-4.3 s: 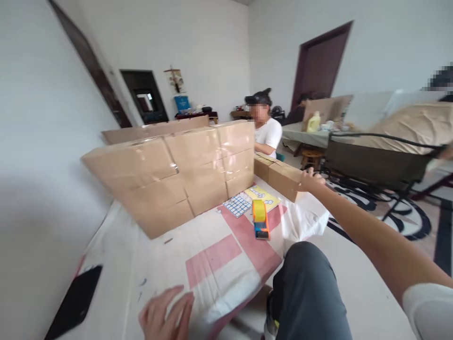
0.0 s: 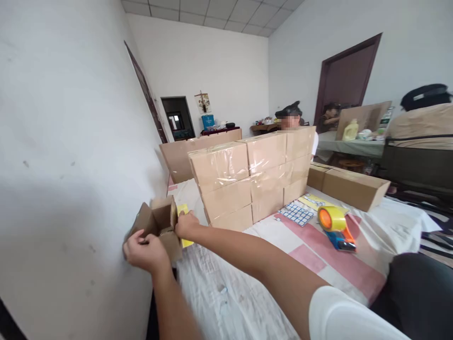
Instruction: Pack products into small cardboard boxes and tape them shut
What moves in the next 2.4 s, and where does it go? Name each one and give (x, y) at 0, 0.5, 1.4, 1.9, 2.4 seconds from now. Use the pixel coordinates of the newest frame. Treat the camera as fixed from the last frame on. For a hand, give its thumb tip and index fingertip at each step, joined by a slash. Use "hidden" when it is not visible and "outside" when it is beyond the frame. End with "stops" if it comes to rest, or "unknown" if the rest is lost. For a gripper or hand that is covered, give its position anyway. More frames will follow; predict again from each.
small brown cardboard box: (157, 231) (211, 250) (334, 291) (338, 286) (345, 284)
yellow snack box: (185, 225) (266, 265) (329, 271) (319, 267) (325, 268)
right hand: (177, 228)/(178, 218) (269, 246)/(256, 234) (356, 264)/(331, 254) (347, 266)/(341, 263) (345, 264)/(325, 257)

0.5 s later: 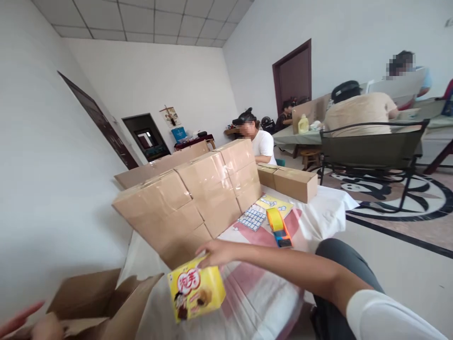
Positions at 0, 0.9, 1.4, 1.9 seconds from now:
small brown cardboard box: (142, 292) (245, 300) (250, 299) (254, 303)
yellow snack box: (196, 291) (234, 285) (243, 278) (245, 278)
right hand: (198, 271)/(194, 259) (257, 271)/(239, 267) (264, 270)/(257, 269) (260, 269)/(246, 267)

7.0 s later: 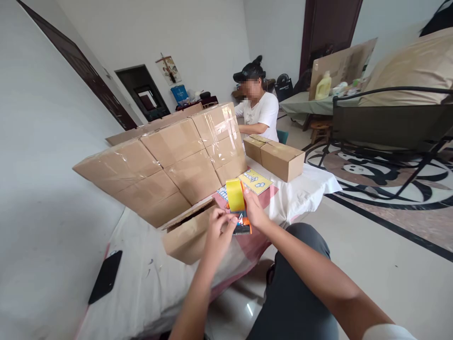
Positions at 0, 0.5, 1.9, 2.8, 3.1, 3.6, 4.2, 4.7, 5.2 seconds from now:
tape dispenser with yellow roll: (238, 205) (238, 203) (235, 242) (254, 196) (248, 199) (252, 201) stops
left hand: (233, 219)/(235, 219) (239, 215)/(241, 216) (218, 217)/(204, 191) (181, 228)/(177, 219) (173, 231)/(166, 216) (180, 232)/(171, 217) (172, 231)/(167, 214) (183, 237)/(190, 230) (185, 239)/(184, 220)
right hand: (244, 187)/(231, 196) (248, 188)/(239, 196) (249, 208)/(232, 228) (244, 191)/(252, 188) (234, 193)/(239, 185) (174, 217)/(176, 222) (185, 199)/(189, 203) (183, 212)/(184, 216) (189, 214)/(190, 216)

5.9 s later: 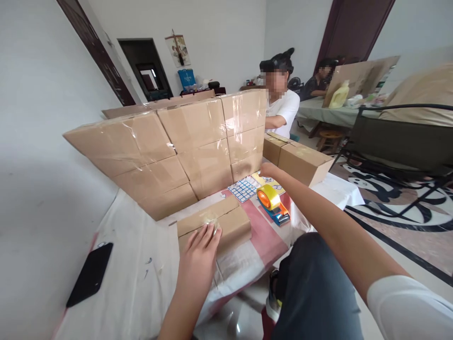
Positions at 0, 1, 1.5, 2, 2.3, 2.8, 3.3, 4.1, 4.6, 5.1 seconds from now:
small brown cardboard box: (216, 230) (217, 223) (217, 225) (220, 229) (221, 231) (224, 229) (224, 227) (220, 225) (219, 224) (225, 227)
left hand: (210, 244)/(220, 231) (207, 248)/(223, 230) (212, 243)/(222, 229) (214, 242)/(223, 230) (217, 241)/(223, 230) (220, 242)/(223, 230) stops
right hand: (260, 174)/(262, 172) (262, 174)/(259, 174) (273, 176)/(270, 175) unknown

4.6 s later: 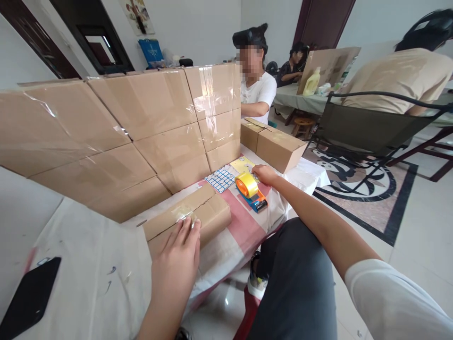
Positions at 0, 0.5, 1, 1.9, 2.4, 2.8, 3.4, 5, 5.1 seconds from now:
small brown cardboard box: (188, 221) (191, 223) (198, 228) (198, 226) (198, 227) (195, 227) (180, 242) (175, 246) (174, 249)
small white and blue sticker: hidden hidden hidden hidden hidden (263, 157) (216, 225) (213, 221) (213, 222)
left hand: (195, 237)/(198, 223) (196, 236)/(198, 224) (195, 242)/(196, 227) (195, 243)/(196, 227) (195, 243)/(196, 227) (193, 245)/(195, 228) (167, 267)/(174, 249) stops
right hand: (256, 174)/(253, 175) (258, 166)/(254, 166) (257, 172)/(254, 174) (257, 168)/(256, 165) (258, 170)/(255, 166) (263, 161)/(259, 160) (215, 226)/(215, 226) (209, 223)/(213, 223) (210, 223)/(214, 223)

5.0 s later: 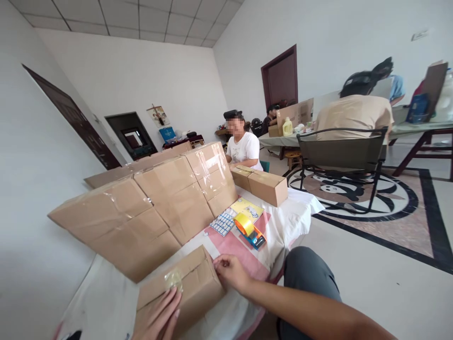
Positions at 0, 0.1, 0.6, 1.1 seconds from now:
right hand: (210, 266)/(214, 265) (211, 266)/(215, 265) (215, 270)/(211, 265) (222, 279)/(213, 271)

